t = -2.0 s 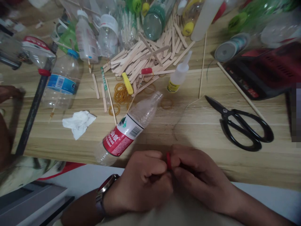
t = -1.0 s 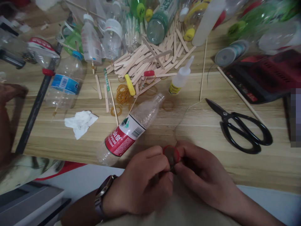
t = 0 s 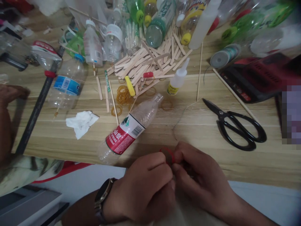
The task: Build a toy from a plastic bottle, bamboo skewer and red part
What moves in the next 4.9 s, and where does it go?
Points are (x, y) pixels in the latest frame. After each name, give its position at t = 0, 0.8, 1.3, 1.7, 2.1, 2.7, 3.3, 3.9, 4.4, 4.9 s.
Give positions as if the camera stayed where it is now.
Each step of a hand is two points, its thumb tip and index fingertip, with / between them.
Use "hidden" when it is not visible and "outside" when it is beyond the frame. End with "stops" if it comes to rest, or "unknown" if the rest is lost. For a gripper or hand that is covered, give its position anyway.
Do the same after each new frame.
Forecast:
red plastic ring with thin string: (169, 156) (175, 167) (175, 162) (177, 169) (173, 181) (172, 168) (181, 188) (181, 166) (178, 140) (182, 136)
left hand: (167, 180)/(158, 193) (165, 165)/(161, 178) (169, 172)/(165, 184) (167, 174)/(164, 185) (163, 169)/(162, 183) (159, 164)/(156, 179) (168, 168)/(152, 182) (162, 163)/(156, 172) (168, 153)/(167, 160) (178, 146)/(176, 140)
right hand: (176, 163)/(182, 175) (177, 165)/(173, 164) (175, 166)/(170, 170) (173, 167)/(170, 173) (172, 173)/(172, 181) (172, 170)/(168, 165) (198, 181)/(201, 191) (181, 163)/(193, 174) (189, 134)/(187, 149) (179, 131)/(188, 148)

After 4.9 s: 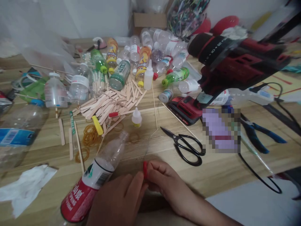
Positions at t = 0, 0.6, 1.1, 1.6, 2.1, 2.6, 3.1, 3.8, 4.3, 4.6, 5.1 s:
red plastic ring with thin string: (145, 170) (147, 173) (150, 170) (144, 178) (144, 179) (150, 185) (142, 176) (147, 183) (146, 183) (142, 175) (142, 172)
left hand: (142, 184)/(143, 176) (141, 184)/(140, 185) (142, 181)/(144, 183) (146, 194)/(145, 204) (135, 195)/(131, 213) (140, 191)/(146, 185) (138, 184)/(145, 187) (139, 184)/(147, 181) (135, 187)/(147, 181) (142, 182)/(144, 191) (143, 178)/(145, 182)
right hand: (140, 169)/(153, 182) (144, 177)/(152, 186) (151, 177)/(155, 184) (143, 176)/(156, 193) (144, 182)/(157, 191) (146, 184)/(160, 190) (145, 179)/(155, 192) (143, 177)/(155, 190) (144, 175)/(156, 185) (144, 174)/(156, 184) (143, 188)/(162, 198)

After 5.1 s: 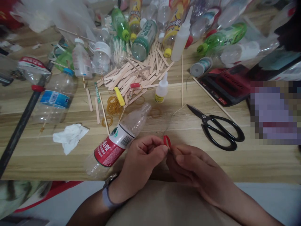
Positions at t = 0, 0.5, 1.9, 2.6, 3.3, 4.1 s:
red plastic ring with thin string: (167, 143) (175, 146) (169, 143) (169, 133) (164, 136) (168, 133)
small glue bottle with yellow label: (162, 90) (162, 90) (162, 90) (162, 90) (162, 90) (213, 120)
left hand: (167, 148)/(168, 152) (169, 152)/(173, 153) (171, 147)/(171, 152) (168, 135)/(171, 142) (162, 130)/(166, 139) (166, 134)/(173, 138)
right hand: (170, 155)/(189, 169) (173, 151)/(189, 170) (173, 141)/(185, 163) (164, 138)/(176, 155) (172, 108)/(171, 102) (203, 124)/(202, 112)

